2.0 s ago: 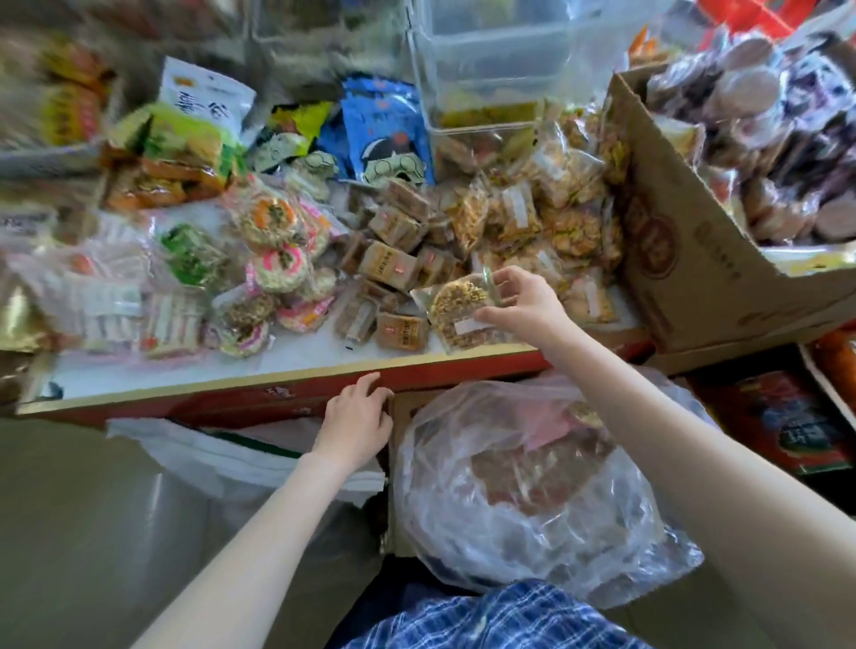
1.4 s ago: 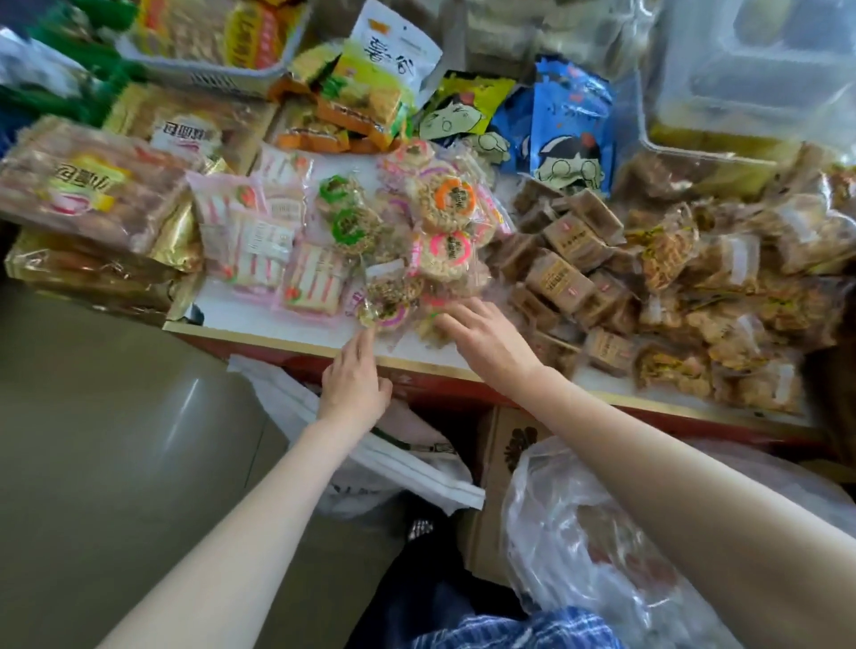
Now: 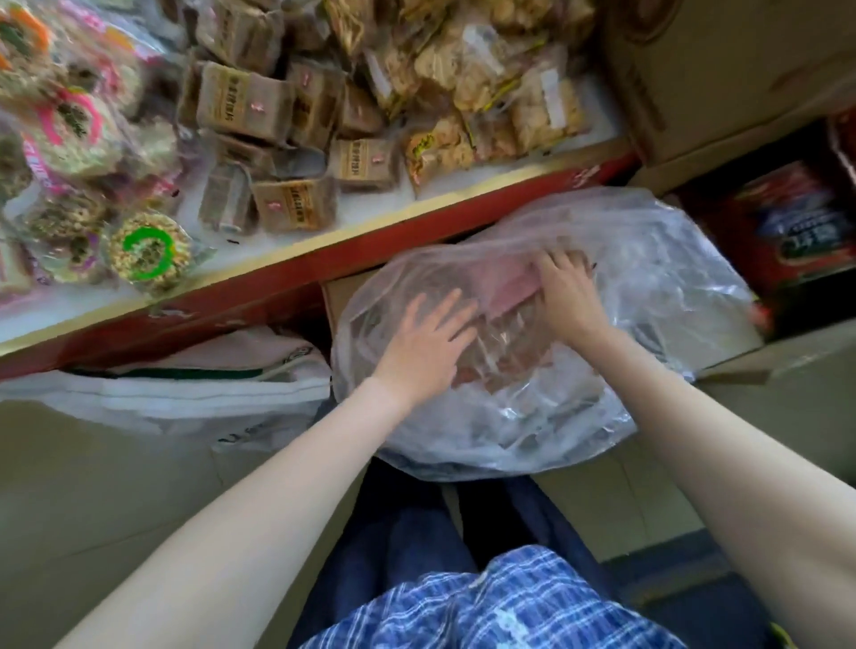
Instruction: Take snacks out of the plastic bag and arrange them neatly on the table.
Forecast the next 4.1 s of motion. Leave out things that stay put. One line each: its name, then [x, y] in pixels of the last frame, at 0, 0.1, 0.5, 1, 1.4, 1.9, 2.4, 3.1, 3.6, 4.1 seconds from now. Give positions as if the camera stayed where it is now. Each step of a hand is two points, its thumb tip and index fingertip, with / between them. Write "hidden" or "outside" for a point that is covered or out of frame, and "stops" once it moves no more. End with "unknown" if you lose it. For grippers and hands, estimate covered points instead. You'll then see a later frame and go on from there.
clear plastic bag: [535, 341] [541, 347] [503, 355] [562, 332] [551, 336] [542, 356] [529, 365] [529, 365] [529, 365] [569, 351]
round grain cake with white sticker: hidden hidden [511, 292] [511, 292] [530, 296] [562, 302] [368, 197] [155, 209] [174, 213] [174, 213]
left hand: [453, 356]/[476, 318] [464, 357]/[483, 331] [417, 311]/[431, 266] [455, 300]/[463, 242] [449, 309]/[448, 259] [429, 336]/[433, 282] [303, 344]/[299, 288] [155, 324]/[132, 257] [159, 313]/[177, 266] [400, 352]/[413, 302]
right hand: [546, 288]/[533, 247] [552, 283]/[554, 244] [557, 303]/[531, 267] [701, 230]/[674, 203] [560, 313]/[542, 278] [575, 311]/[569, 289] [396, 193]/[404, 165] [216, 241]/[135, 217] [300, 221]/[239, 184] [508, 348]/[488, 302]

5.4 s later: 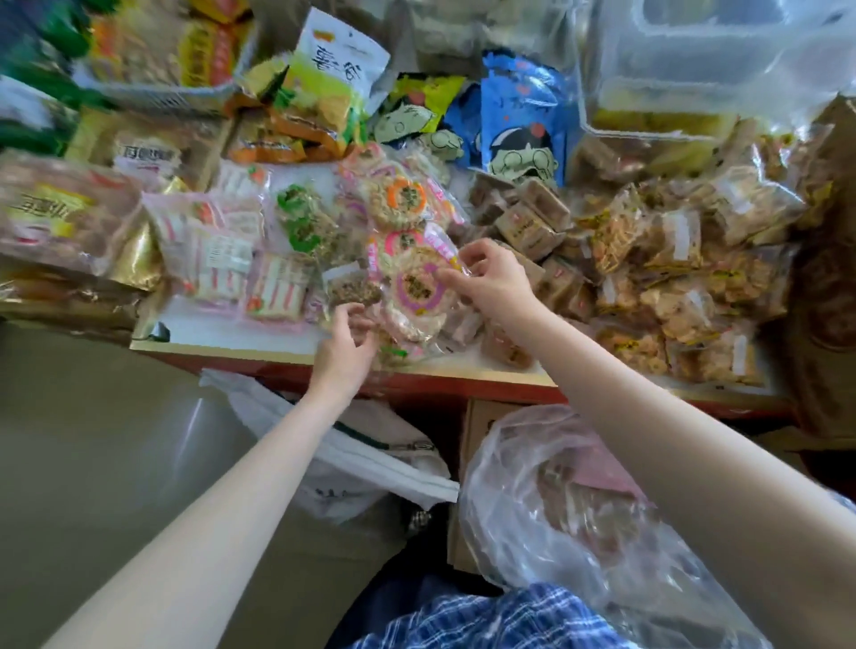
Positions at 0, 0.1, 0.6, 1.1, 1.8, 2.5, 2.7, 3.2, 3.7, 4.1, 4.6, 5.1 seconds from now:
clear plastic bag: [588, 529] [588, 529] [588, 529] [588, 529] [588, 529] [645, 530] [646, 531] [635, 531] [603, 534] stops
round grain cake with purple label: [420, 286] [380, 254] [321, 215] stops
brown wrapped snack block: hidden hidden hidden hidden hidden [544, 482] [550, 485] [554, 490] [558, 392] [554, 206] [544, 191] [550, 196]
left hand: [374, 322]/[366, 305] [336, 325]/[323, 297] [320, 282]/[300, 239] [351, 257]/[314, 218] [503, 450]/[521, 421] [519, 476]/[505, 463] [525, 478]/[510, 465] [505, 483]/[496, 482] [531, 413]/[527, 398] [427, 337]/[428, 307] [434, 335]/[438, 283] [483, 432]/[515, 393]
right hand: [431, 270]/[454, 259] [387, 239]/[415, 229] [350, 222]/[321, 183] [364, 241]/[352, 202] [608, 450]/[609, 401] [571, 497]/[547, 458] [575, 522]/[565, 492] [558, 516]/[555, 495] [569, 402]/[581, 361] [564, 213]/[587, 218] [538, 248]/[529, 198] [617, 398]/[601, 363]

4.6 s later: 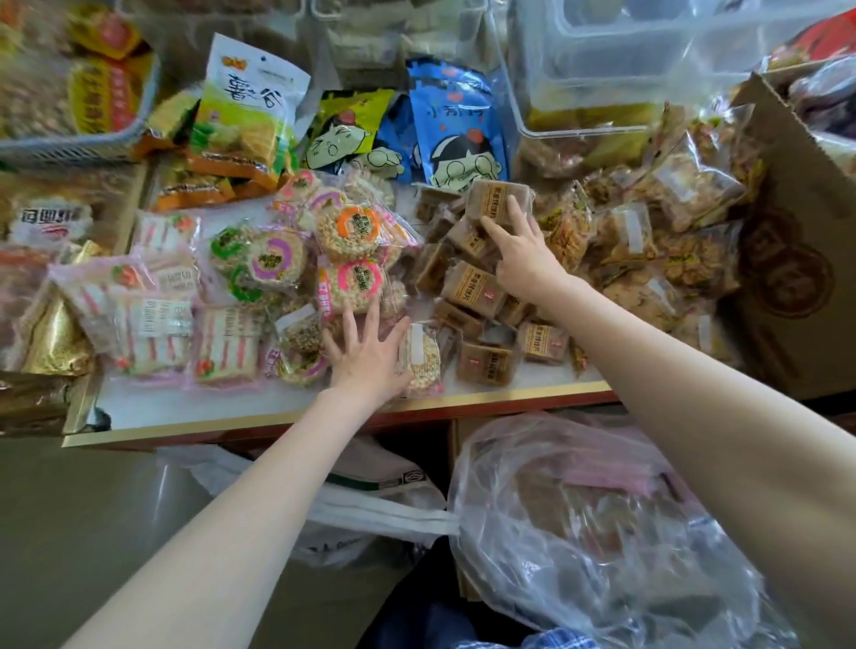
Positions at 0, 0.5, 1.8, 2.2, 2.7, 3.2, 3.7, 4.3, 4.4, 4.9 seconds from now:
clear plastic bag: [595, 529] [595, 529] [599, 507] [592, 518] [593, 513] [593, 513] [593, 513] [593, 513] [593, 513] [571, 521]
pink strawberry cake packet: [609, 468] [609, 468] [578, 461] [635, 493] [483, 360] [154, 316] [180, 330] [198, 338] [198, 338] hidden
left hand: [412, 369]/[407, 313] [480, 461]/[505, 415] [552, 471]/[572, 429] [567, 507]/[559, 446] [430, 348]/[425, 343] [124, 381]/[101, 359] [242, 385]/[236, 352] [456, 432]/[470, 400] [498, 448]/[519, 413] [653, 485]/[694, 473]
right hand: [503, 262]/[485, 212] [608, 406]/[585, 372] [607, 549]/[596, 479] [660, 498]/[636, 496] [501, 350]/[505, 322] [207, 338]/[210, 329] [330, 331]/[280, 307] [635, 444]/[602, 393] [677, 493]/[640, 446] [791, 475]/[760, 446]

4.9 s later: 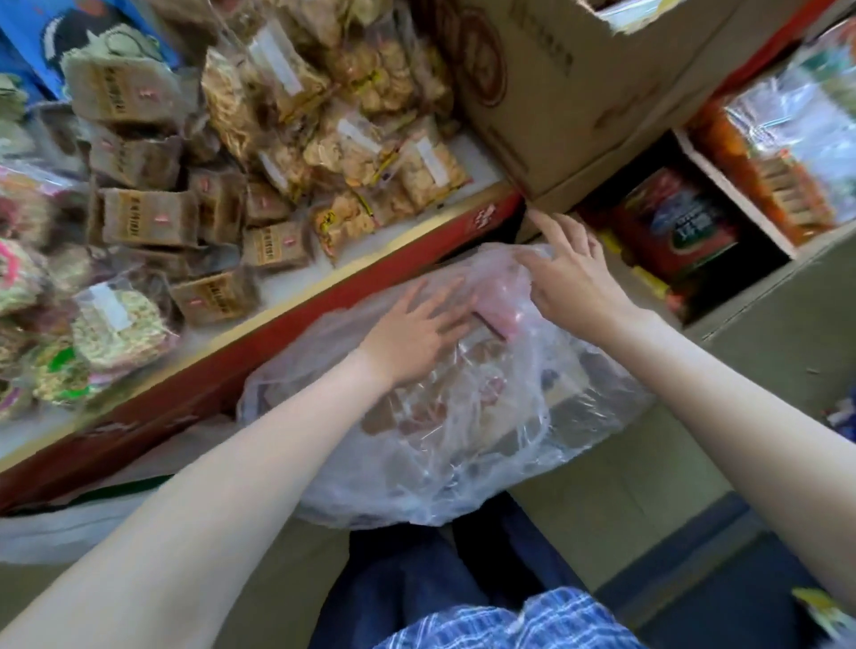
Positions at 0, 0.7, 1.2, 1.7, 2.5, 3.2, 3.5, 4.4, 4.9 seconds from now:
clear plastic bag: [455, 395] [455, 382] [461, 355] [458, 383] [468, 384] [482, 344] [490, 372] [507, 378] [506, 362]
pink strawberry cake packet: [499, 305] [499, 305] [512, 266] [492, 313] [467, 331] [462, 247] [482, 270] [317, 384] [220, 324]
left hand: [440, 343]/[477, 313] [495, 299]/[498, 282] [474, 277]/[501, 243] [473, 318]/[487, 279] [392, 364]/[410, 323] [382, 333]/[370, 261] [440, 363]/[415, 274] [312, 402]/[295, 398] [197, 371]/[175, 366]
right hand: [549, 275]/[523, 258] [578, 297]/[559, 267] [527, 301]/[537, 268] [532, 327]/[528, 305] [468, 352]/[467, 297] [471, 251]/[463, 228] [502, 259]/[489, 233] [434, 345]/[413, 338] [431, 306]/[430, 270]

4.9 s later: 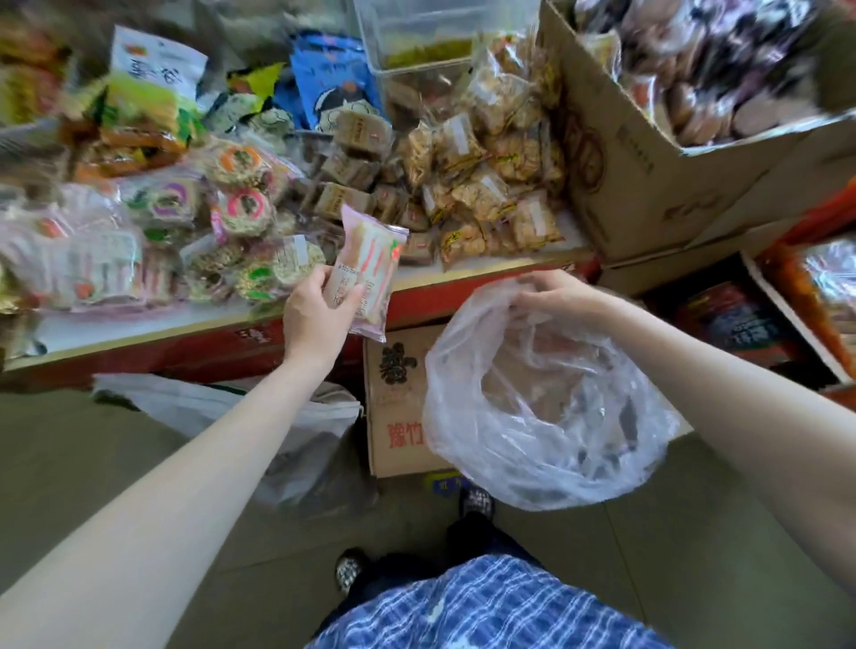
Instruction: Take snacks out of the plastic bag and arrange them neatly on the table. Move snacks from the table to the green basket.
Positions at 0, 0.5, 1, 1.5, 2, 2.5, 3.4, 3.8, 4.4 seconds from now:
clear plastic bag: [548, 395] [482, 384] stops
pink strawberry cake packet: [365, 272] [213, 354] [111, 268] [87, 221] [89, 218] [99, 258] [61, 255] [125, 273] [45, 243]
bunch of pink cake packets: hidden [37, 242] [37, 242] [37, 242] [37, 247] [43, 238] [21, 201] [24, 207] [39, 209]
bunch of pink cake packets: hidden hidden hidden [63, 272] [63, 272] [63, 272] [63, 272] [106, 296] [30, 259]
left hand: [358, 280]/[343, 276] [187, 353]/[194, 344] [2, 326]/[10, 314] outside outside outside outside outside outside
right hand: [508, 302]/[513, 283] [244, 329]/[274, 295] [105, 237]/[113, 230] [49, 247]/[143, 225] [69, 257]/[120, 221] [63, 268]/[139, 244] [39, 273]/[98, 232] [95, 288]/[154, 263] [22, 269]/[62, 244]

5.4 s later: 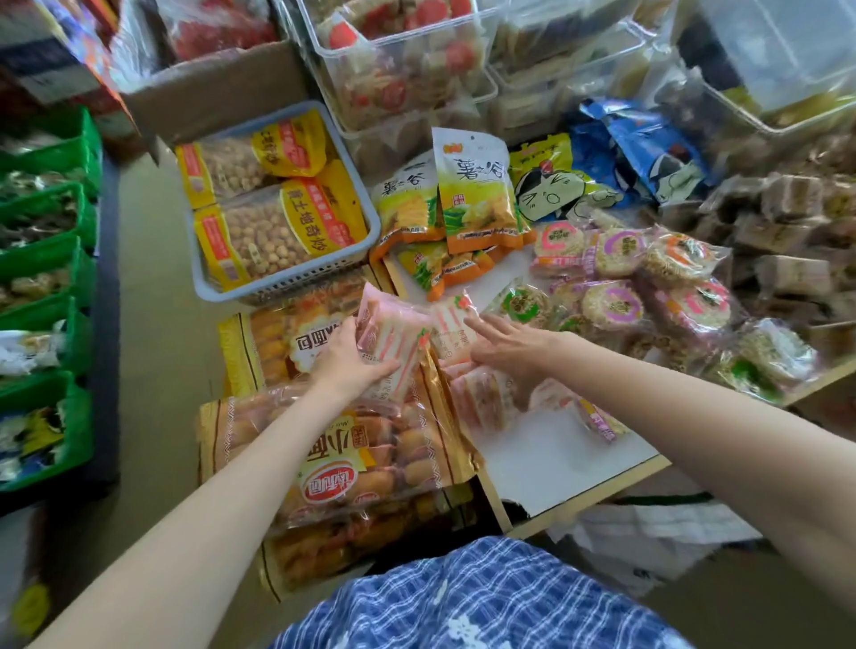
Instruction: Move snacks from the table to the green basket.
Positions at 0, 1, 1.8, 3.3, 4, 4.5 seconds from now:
bunch of pink cake packets: [392, 343] [464, 330] [460, 340] [265, 289] outside outside
bunch of pink cake packets: [484, 391] [529, 409] [524, 372] [359, 283] outside outside
left hand: [402, 362]/[369, 326] [451, 332]/[483, 301] [445, 352]/[499, 298] [257, 284]/[299, 286] outside outside
right hand: [518, 410]/[467, 350] [550, 426]/[512, 349] [536, 405]/[532, 318] [348, 290]/[379, 230] outside outside

